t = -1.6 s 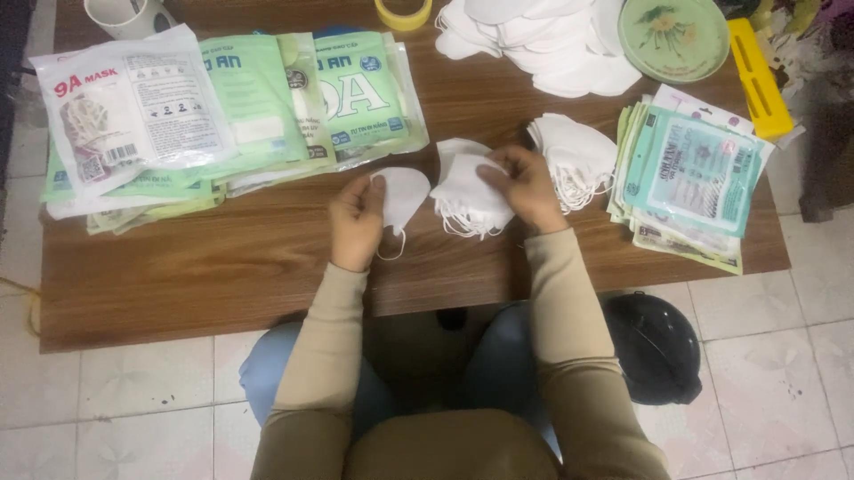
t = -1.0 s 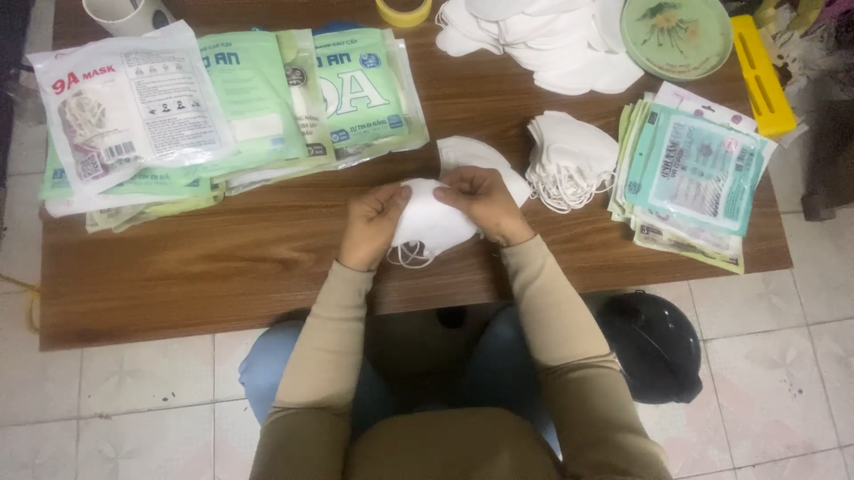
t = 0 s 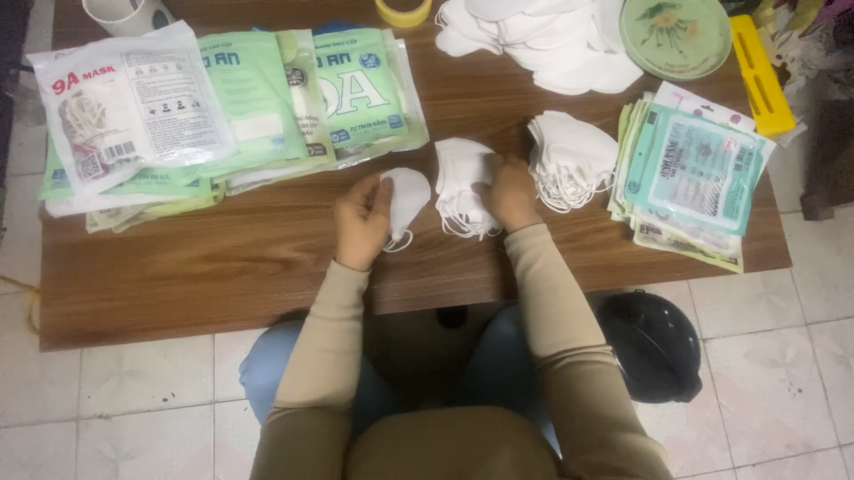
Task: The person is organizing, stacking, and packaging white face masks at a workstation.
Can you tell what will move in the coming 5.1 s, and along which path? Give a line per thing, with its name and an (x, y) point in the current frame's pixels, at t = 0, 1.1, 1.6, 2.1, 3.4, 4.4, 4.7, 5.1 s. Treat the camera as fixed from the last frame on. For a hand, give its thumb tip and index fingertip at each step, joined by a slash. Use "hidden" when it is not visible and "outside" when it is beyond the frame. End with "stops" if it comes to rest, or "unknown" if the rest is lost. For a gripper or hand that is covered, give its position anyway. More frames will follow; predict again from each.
stack of white face masks: (406, 199) (408, 198) (407, 197) (404, 203) (407, 195) (403, 193) (405, 201) (417, 221)
white face mask: (466, 180) (466, 182) (467, 188) (445, 219) hidden hidden hidden hidden
white face mask: hidden hidden hidden (463, 154) (459, 183) (469, 192) (453, 210) (437, 221)
left hand: (382, 178)/(389, 176) (388, 179)/(393, 176) (388, 180)/(392, 176) (393, 180)/(399, 177) (386, 180)/(390, 177) (384, 180)/(386, 173) (397, 182)/(397, 178) (411, 189)/(414, 185)
right hand: (478, 184)/(489, 160) (478, 184)/(484, 162) (480, 174)/(481, 161) (447, 193)/(448, 184) (469, 193)/(476, 167) (480, 162)/(485, 156) (446, 181)/(451, 171) (431, 191)/(438, 186)

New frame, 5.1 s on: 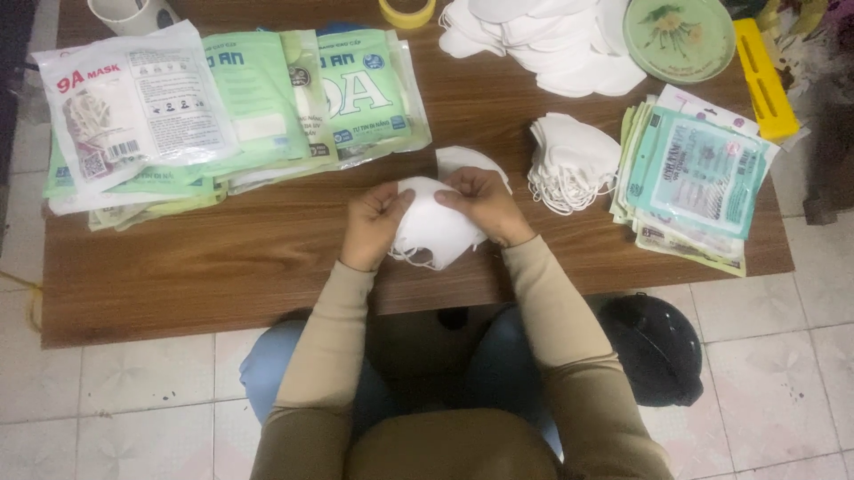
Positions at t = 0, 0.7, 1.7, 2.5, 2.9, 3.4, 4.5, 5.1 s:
stack of white face masks: (419, 223) (418, 207) (416, 205) (416, 206) (410, 197) (420, 220) (413, 205) (409, 202)
white face mask: (468, 161) (468, 161) (466, 182) (469, 183) (461, 213) (431, 215) hidden hidden
white face mask: hidden hidden hidden hidden hidden (471, 154) (461, 183) (474, 188)
left hand: (413, 191)/(416, 186) (395, 184)/(398, 177) (392, 182)/(395, 177) (392, 183)/(396, 177) (391, 178)/(389, 173) (412, 189)/(412, 182) (393, 181)/(391, 175) (381, 177)/(380, 170)
right hand: (434, 193)/(441, 187) (472, 200)/(480, 174) (479, 191)/(485, 161) (478, 182)/(481, 164) (459, 188)/(461, 177) (436, 192)/(440, 187) (475, 188)/(478, 167) (481, 174)/(488, 156)

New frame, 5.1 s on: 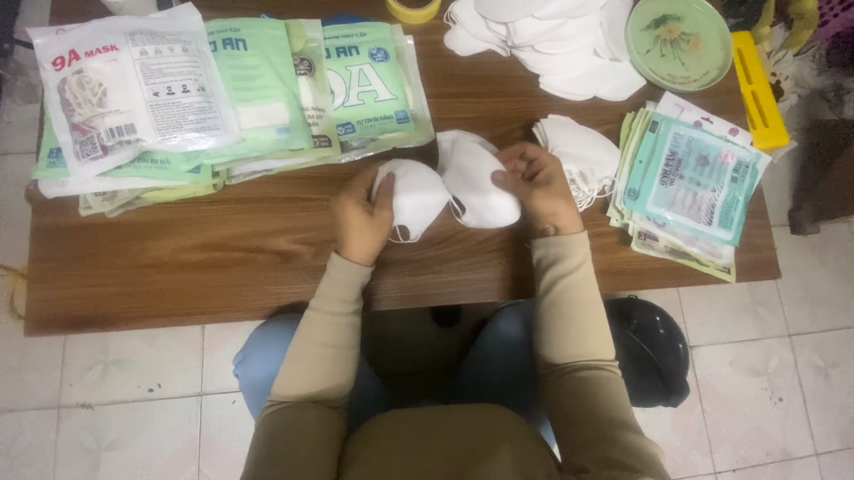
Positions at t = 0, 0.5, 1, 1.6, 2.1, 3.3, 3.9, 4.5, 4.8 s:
stack of white face masks: (415, 197) (406, 201) (426, 216) (428, 217) (421, 203) (421, 201) (393, 179) (400, 188) (407, 195)
white face mask: (479, 185) (452, 217) (437, 214) (442, 218) (427, 202) hidden hidden hidden hidden
white face mask: hidden (466, 150) (466, 150) (466, 150) (466, 150) (466, 150) (466, 150) (460, 185) (463, 184)
left hand: (388, 171)/(386, 164) (402, 176)/(403, 172) (408, 177)/(411, 175) (414, 180)/(419, 176) (389, 167)/(394, 164) (376, 174)/(385, 161) (373, 177)/(383, 160) (390, 173)/(390, 163) (400, 176)/(401, 169)
right hand: (487, 172)/(494, 154) (469, 189)/(474, 171) (446, 189)/(455, 175) (448, 181)/(455, 168) (448, 194)/(455, 179) (451, 183)/(459, 183) (458, 176)/(461, 166) (471, 193)/(484, 171) (477, 182)/(484, 169)

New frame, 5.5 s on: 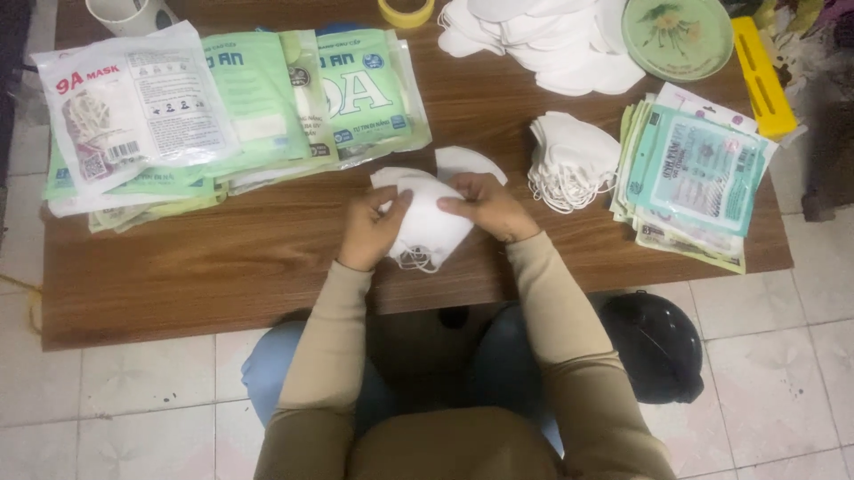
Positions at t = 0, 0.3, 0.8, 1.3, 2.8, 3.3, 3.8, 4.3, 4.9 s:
stack of white face masks: (414, 211) (412, 202) (409, 202) (401, 195) (424, 205) (424, 207) (424, 205) (420, 216) (414, 227)
white face mask: (468, 164) (458, 172) (461, 181) (481, 162) hidden hidden hidden hidden hidden
white face mask: (578, 144) (578, 144) (578, 144) (578, 144) (567, 146) (566, 143) (574, 128) (438, 191) hidden
left hand: (415, 192)/(413, 194) (395, 182)/(385, 185) (388, 182)/(389, 185) (383, 182)/(385, 183) (399, 183)/(399, 184) (403, 185)/(404, 186) (404, 183)/(405, 185) (394, 169)/(401, 174) (401, 193)/(371, 162)
right hand: (430, 199)/(436, 194) (462, 170)/(473, 160) (468, 185)/(480, 156) (489, 160)/(498, 149) (596, 128)/(608, 125) (576, 149)/(604, 125) (603, 129)/(614, 130) (468, 169)/(473, 158) (423, 229)/(420, 205)

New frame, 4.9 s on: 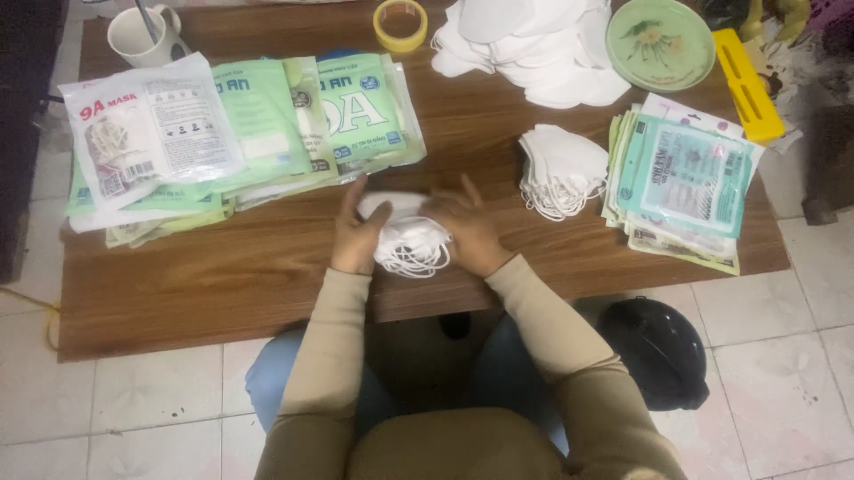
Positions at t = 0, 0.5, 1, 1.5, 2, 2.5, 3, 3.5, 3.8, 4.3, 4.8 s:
stack of white face masks: (410, 233) (416, 226) (416, 226) (425, 228) (428, 222) (420, 224) (415, 227) (417, 227) stops
left hand: (396, 201)/(369, 173) (381, 196)/(384, 199) (369, 200)/(390, 189) (396, 206)/(399, 194) (393, 182)/(402, 188) (404, 197)/(398, 203) (391, 181)/(409, 198) (392, 189)/(406, 202) (397, 182)/(415, 198) stops
right hand: (419, 236)/(416, 213) (426, 250)/(424, 213) (419, 235)/(423, 211) (421, 239)/(425, 210) (442, 216)/(456, 169) (422, 217)/(440, 170) (437, 210)/(439, 182) (439, 209)/(433, 198) (429, 224)/(434, 205) (438, 211)/(437, 182) (430, 219)/(432, 197)

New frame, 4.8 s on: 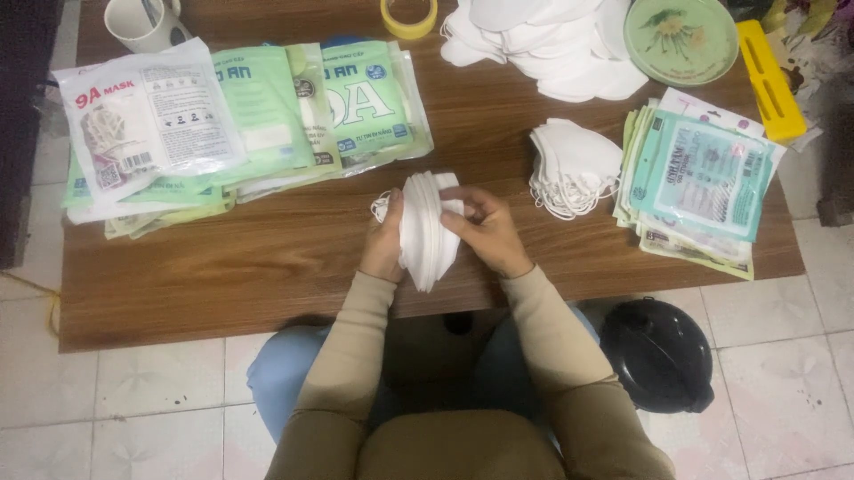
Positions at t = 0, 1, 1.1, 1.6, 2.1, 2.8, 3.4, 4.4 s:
right hand: (438, 216)/(440, 193) (438, 214)/(442, 189) (441, 208)/(443, 176) (433, 220)/(435, 191) (440, 217)/(442, 189) stops

